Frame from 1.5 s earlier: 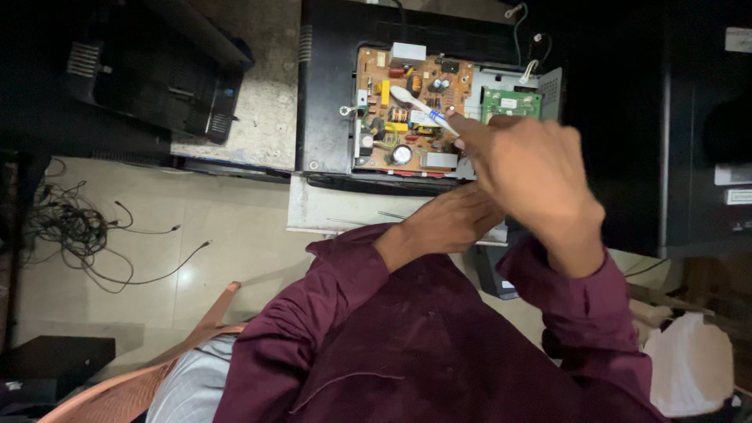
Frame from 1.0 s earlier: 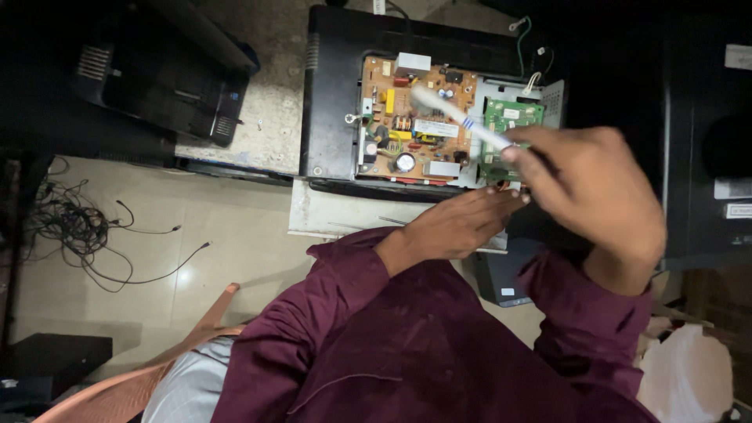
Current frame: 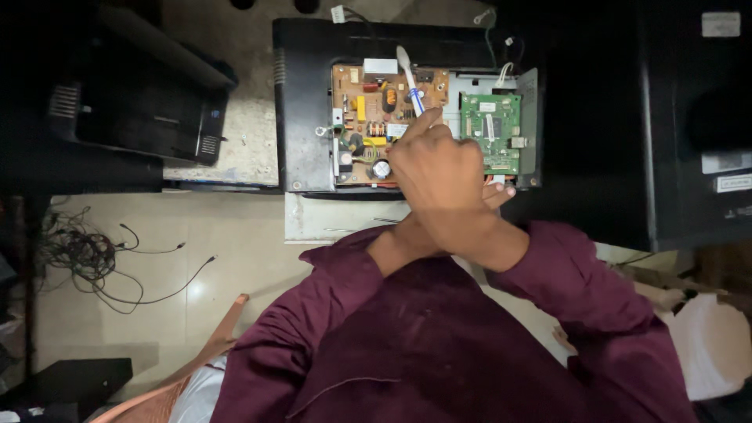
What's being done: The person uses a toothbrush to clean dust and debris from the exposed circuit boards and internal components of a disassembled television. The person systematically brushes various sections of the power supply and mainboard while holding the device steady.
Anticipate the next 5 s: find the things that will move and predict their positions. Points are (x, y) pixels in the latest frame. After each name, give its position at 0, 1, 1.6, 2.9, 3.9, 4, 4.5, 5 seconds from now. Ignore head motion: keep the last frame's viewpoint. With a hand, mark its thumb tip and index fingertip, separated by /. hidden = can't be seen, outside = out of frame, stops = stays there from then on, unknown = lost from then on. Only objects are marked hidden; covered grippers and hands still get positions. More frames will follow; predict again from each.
white and blue toothbrush: (416, 99) (458, 111) (464, 126) (468, 176) (464, 140) (459, 124) (465, 123) (469, 190)
left hand: (490, 215)/(511, 196) (471, 239)/(484, 224) (475, 234)/(489, 219) (472, 236)/(479, 224) (469, 244)/(479, 232) (467, 244)/(479, 233) (464, 245)/(476, 228) (463, 243)/(486, 229)
right hand: (431, 170)/(439, 130) (476, 146)/(481, 137) (481, 159)/(483, 150) (485, 204)/(485, 188) (474, 176)/(479, 160) (468, 165)/(476, 150) (472, 165)/(479, 147) (491, 217)/(492, 201)

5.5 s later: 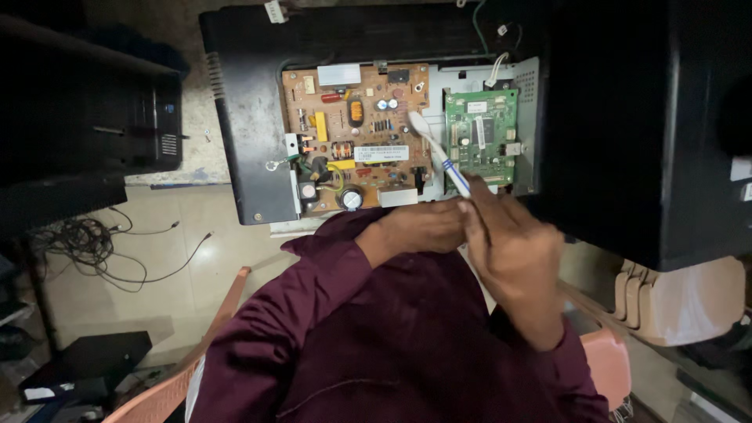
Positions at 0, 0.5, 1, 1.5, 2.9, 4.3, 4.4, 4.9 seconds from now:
white and blue toothbrush: (449, 167) (482, 168) (454, 251) (404, 246) (419, 251) (442, 239) (455, 238) (434, 177)
left hand: (467, 220)/(475, 212) (471, 227)/(483, 206) (467, 233)/(504, 219) (473, 226)/(494, 209) (458, 219)/(476, 206) (464, 217)/(486, 202) (465, 226)/(487, 206) (472, 221)/(495, 206)
right hand: (468, 209)/(473, 180) (507, 198)/(504, 187) (491, 269)/(494, 254) (420, 281)/(429, 268) (415, 276)/(417, 271) (457, 266)/(457, 249) (482, 263)/(485, 251) (469, 176)/(494, 169)

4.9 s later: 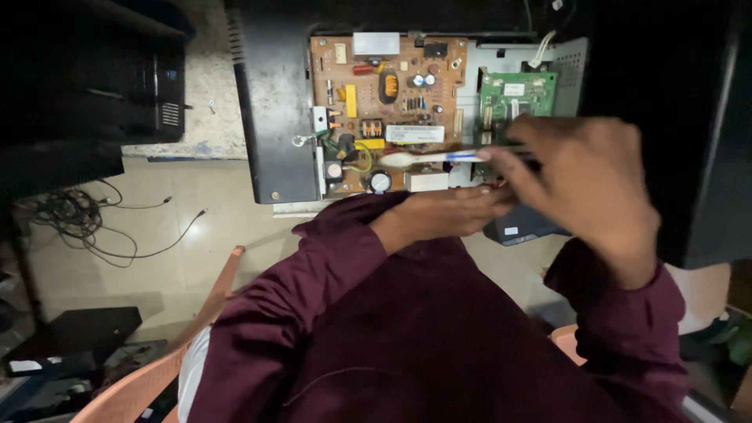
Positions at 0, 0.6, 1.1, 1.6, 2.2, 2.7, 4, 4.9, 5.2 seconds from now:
white and blue toothbrush: (452, 156) (474, 162) (446, 162) (443, 163) (453, 156) (499, 155) (383, 222) (436, 234) (421, 229)
right hand: (491, 157)/(515, 151) (509, 159)/(533, 159) (485, 167)/(505, 164) (485, 166)/(512, 168) (498, 152)/(523, 132) (549, 161)/(576, 143) (398, 257)/(407, 248) (446, 261)/(454, 266) (438, 261)/(448, 263)

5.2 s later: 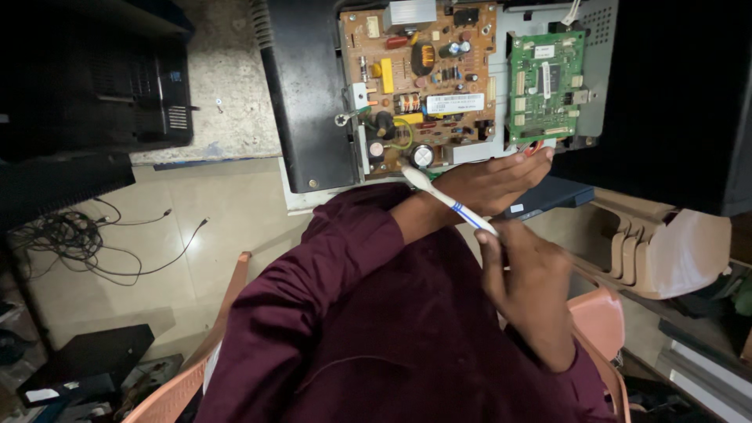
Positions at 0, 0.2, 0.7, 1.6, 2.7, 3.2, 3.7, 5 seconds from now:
white and blue toothbrush: (458, 208) (445, 215) (491, 192) (424, 127) (448, 100) (450, 99) (515, 87) (550, 42)
left hand: (518, 177)/(545, 160) (514, 178)/(546, 162) (510, 184)/(543, 169) (515, 189)/(520, 188) (509, 191)/(507, 182) (509, 171)/(509, 151) (508, 174)/(542, 157) (505, 171)/(532, 158)
right hand: (482, 239)/(490, 241) (470, 239)/(481, 241) (507, 226)/(514, 241) (452, 154)/(483, 162) (471, 144)/(517, 153) (481, 143)/(528, 128) (549, 87)/(570, 84) (577, 63)/(597, 70)

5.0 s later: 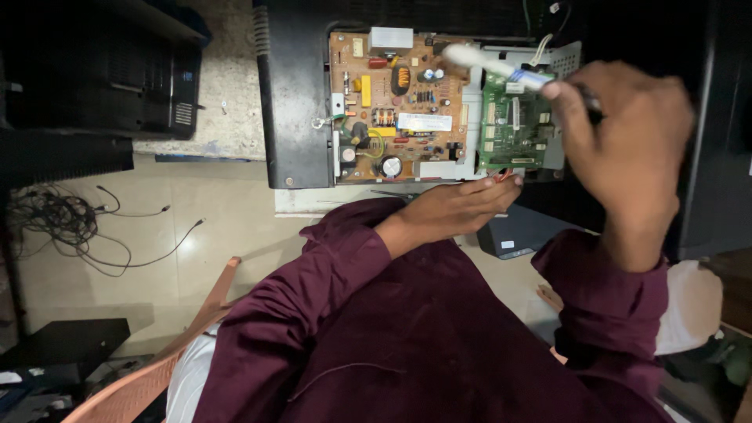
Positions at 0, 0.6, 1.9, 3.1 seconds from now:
white and blue toothbrush: (517, 75) (464, 33) (467, 74) (454, 18)
left hand: (485, 193)/(510, 183) (492, 203)/(515, 182) (483, 208)/(502, 196) (488, 199)/(515, 180)
right hand: (538, 94)/(558, 104) (502, 55)/(518, 60) (492, 93)/(518, 105) (478, 9)/outside

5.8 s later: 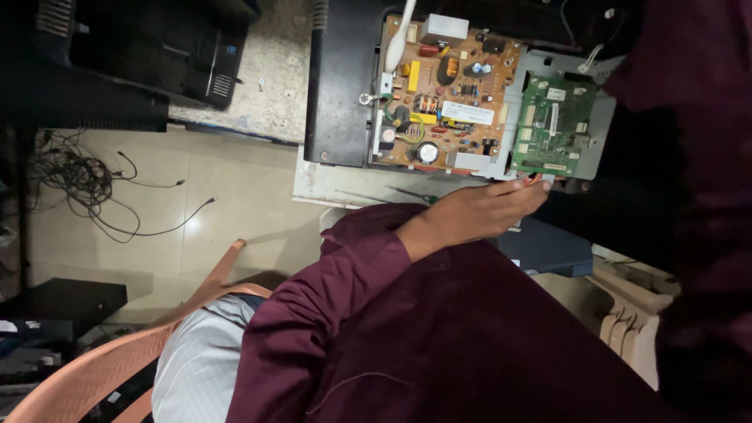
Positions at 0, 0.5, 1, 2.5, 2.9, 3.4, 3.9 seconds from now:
white and blue toothbrush: hidden hidden hidden (564, 91) (575, 77) (528, 78) (519, 70)
left hand: (510, 202)/(546, 185) (505, 201)/(543, 187) (511, 196)/(541, 182) (511, 210)/(542, 191) (509, 210)/(539, 191) (503, 215)/(527, 202) (510, 208)/(542, 189)

